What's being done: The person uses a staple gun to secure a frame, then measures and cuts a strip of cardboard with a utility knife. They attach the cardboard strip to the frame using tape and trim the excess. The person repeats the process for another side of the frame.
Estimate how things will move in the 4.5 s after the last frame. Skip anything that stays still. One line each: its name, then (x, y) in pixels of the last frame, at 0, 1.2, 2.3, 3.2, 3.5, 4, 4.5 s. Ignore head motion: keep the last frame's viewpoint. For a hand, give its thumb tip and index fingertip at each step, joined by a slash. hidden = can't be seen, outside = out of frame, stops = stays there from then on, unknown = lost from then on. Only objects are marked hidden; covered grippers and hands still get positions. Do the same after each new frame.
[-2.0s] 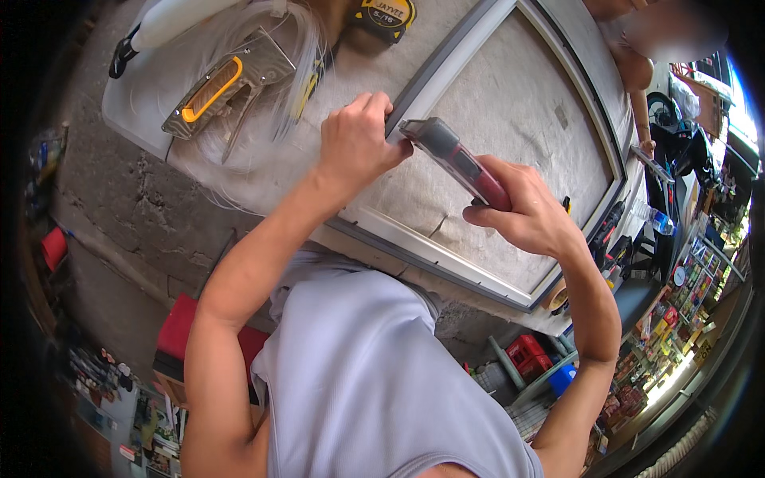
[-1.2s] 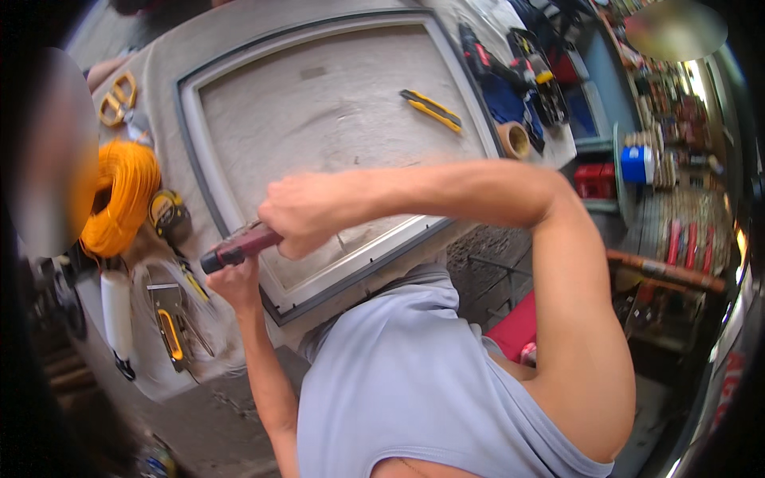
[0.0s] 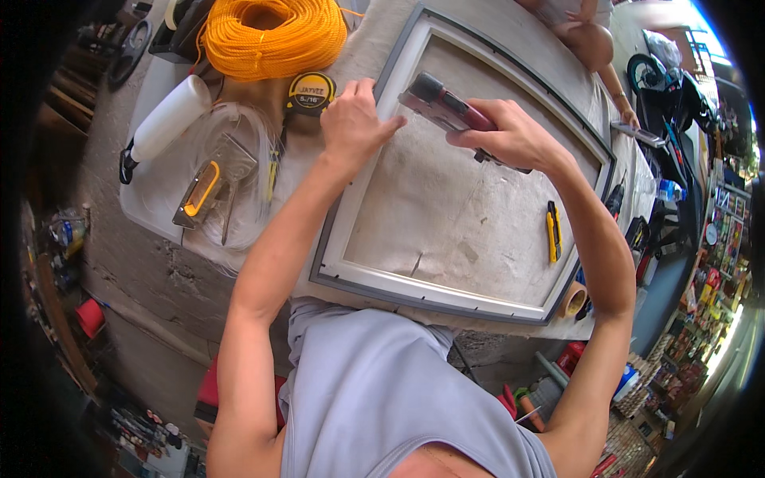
maroon staple gun: (460, 117) (478, 26) (484, 152) (607, 145) (609, 146) (609, 148) (594, 179)
left hand: (401, 120)/(369, 86) (430, 51)/(404, 30) (490, 148)/(474, 154) (596, 155)/(596, 140) (601, 152)/(601, 135) (602, 145)/(603, 135) (582, 182)/(584, 171)
right hand: (453, 141)/(463, 132) (490, 44)/(491, 44) (484, 192)/(474, 159) (593, 172)/(591, 167) (596, 160)/(590, 167) (594, 163)/(591, 167) (583, 203)/(584, 199)

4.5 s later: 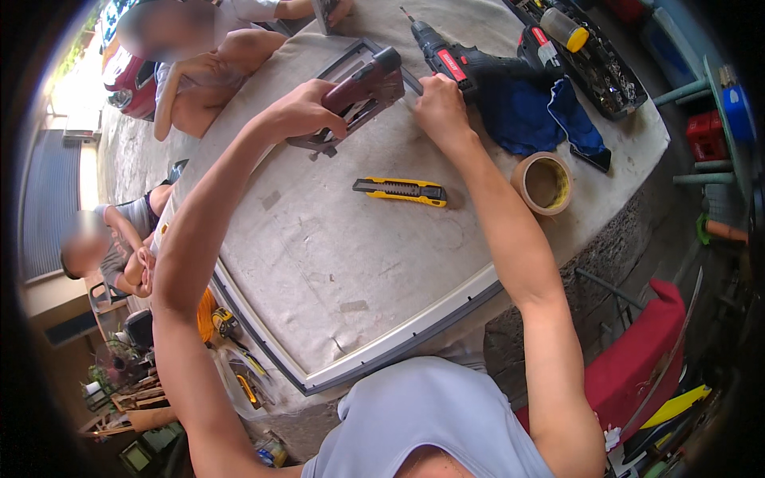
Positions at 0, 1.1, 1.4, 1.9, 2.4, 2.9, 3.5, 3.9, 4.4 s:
maroon staple gun: (354, 100) (370, 108) (384, 165) (432, 168) (414, 206) (500, 259) (502, 259) (488, 112) (501, 89)
brown tape roll: (543, 184) (543, 184) (543, 184) (543, 184) (543, 184) (543, 184) (543, 184) (535, 179) (593, 202)
left hand: (337, 136)/(346, 111) (352, 134)/(347, 117) (372, 203)/(373, 170) (418, 199)/(407, 175) (392, 243)/(390, 211) (477, 292)/(469, 258) (466, 289)/(458, 266) (459, 122)/(476, 105) (496, 98)/(500, 91)
right hand: (423, 97)/(422, 91) (434, 116)/(437, 105) (474, 153)/(474, 142) (482, 161)/(477, 157) (504, 179)/(502, 163) (525, 232)/(531, 222) (522, 231)/(532, 220) (531, 205)/(535, 186) (578, 224)/(585, 215)

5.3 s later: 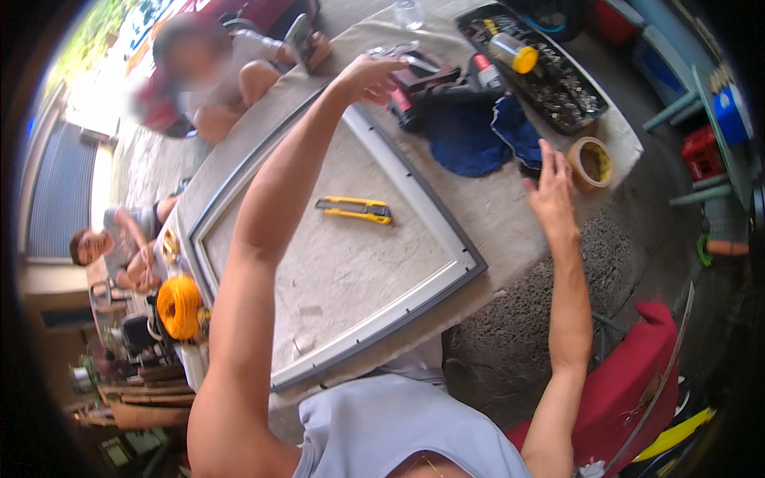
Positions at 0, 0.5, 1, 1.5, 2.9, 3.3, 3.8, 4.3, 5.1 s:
yellow utility knife: (355, 209) (358, 245) (332, 261) stops
black vape device: (531, 171) (556, 226) outside outside (540, 153) (540, 179) (541, 182) (543, 188) (534, 181)
left hand: (404, 62)/(392, 75) (356, 246)/(371, 232) (263, 308)/(248, 291) (293, 304)/(279, 289) (294, 305)/(281, 297) (295, 305)/(281, 295) (128, 421)/(108, 390) unknown
right hand: (532, 181)/(544, 140) (512, 244)/(540, 202) outside outside (519, 156)/(533, 139) (525, 172)/(532, 169) (527, 174)/(532, 172) (532, 182)/(533, 181) (522, 178)/(523, 178)

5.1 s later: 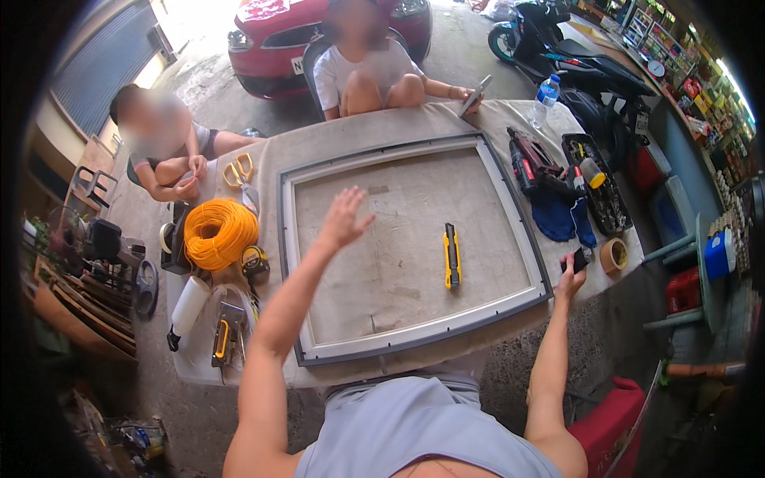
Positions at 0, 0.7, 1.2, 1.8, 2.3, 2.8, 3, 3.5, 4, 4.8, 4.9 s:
yellow utility knife: (451, 256) (456, 244) (383, 243) stops
black vape device: (576, 259) (576, 260) (576, 260) (575, 260) (575, 259) (575, 259) (575, 260) (570, 268) (505, 420) (495, 427) (496, 428)
left hand: (371, 215)/(362, 192) (464, 270)/(458, 240) (384, 253)/(372, 247) stops
right hand: (571, 254)/(570, 255) (572, 251)/(570, 253) (573, 251)/(571, 253) (574, 253)/(573, 253) (573, 252)/(573, 252) (572, 252)/(574, 252) (572, 252)/(574, 251) (564, 272)/(588, 247) (458, 453)/(475, 442) outside/(460, 468) outside/(464, 468)

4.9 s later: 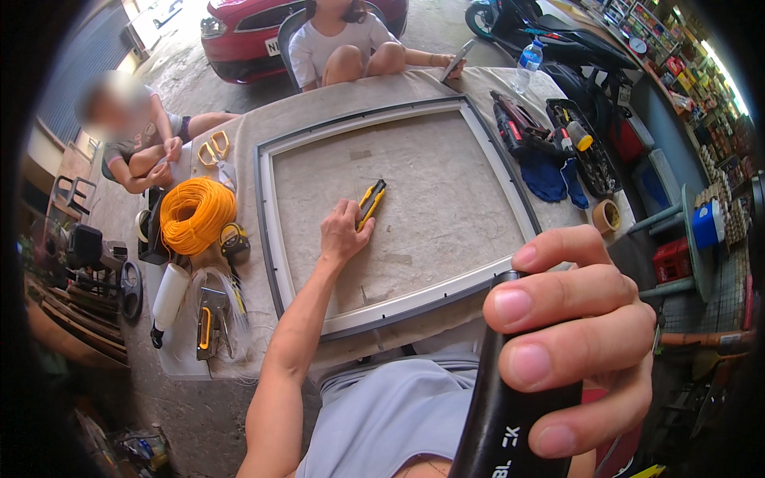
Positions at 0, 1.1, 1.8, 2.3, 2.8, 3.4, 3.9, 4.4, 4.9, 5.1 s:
yellow utility knife: (369, 206) (368, 204) (366, 204) (367, 203) (367, 204) (368, 205) (429, 221) (567, 207) (553, 215) (562, 222)
black vape device: (520, 394) hidden (637, 183) (570, 188) (572, 198) stops
left hand: (370, 221)/(357, 218) (367, 221)/(353, 218) (368, 221)/(354, 218) (363, 220)/(349, 219) (365, 222)/(351, 219) (368, 223)/(354, 219) (421, 245)/(405, 239) (303, 303)/(280, 284) (290, 262)/(263, 229) (345, 208)/(314, 122)

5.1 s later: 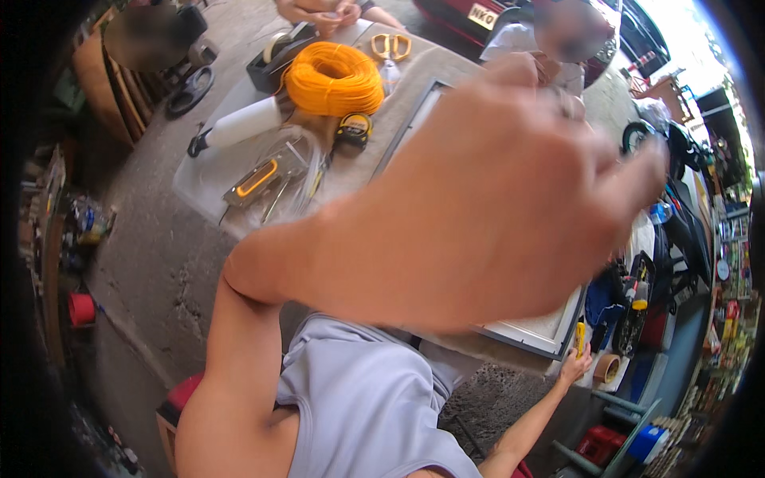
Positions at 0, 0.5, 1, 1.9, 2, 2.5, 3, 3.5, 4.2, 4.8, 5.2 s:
brown tape roll: (607, 368) (607, 368) (607, 368) (607, 368) (607, 368) (613, 358) (513, 339) (386, 321) (381, 331) (363, 282) (362, 279)
left hand: (564, 228)/(603, 156) (361, 262)/(337, 224) (338, 272)/(316, 239) (411, 277)/(424, 261) (411, 283)/(425, 266) (370, 310)/(369, 287) (491, 328)/(496, 305) (360, 290)/(360, 292) (339, 292)/(331, 292) (337, 258)/(330, 256) (337, 261)/(330, 257)
right hand: (577, 349)/(590, 344) (560, 328)/(570, 330) (553, 334)/(565, 334) (513, 428)/(517, 431) (523, 431)/(527, 434) (603, 360)/(611, 362) (468, 338)/(491, 318) (382, 376)/(399, 351) (383, 366)/(411, 354) (376, 308)/(396, 302) (378, 308)/(398, 301)

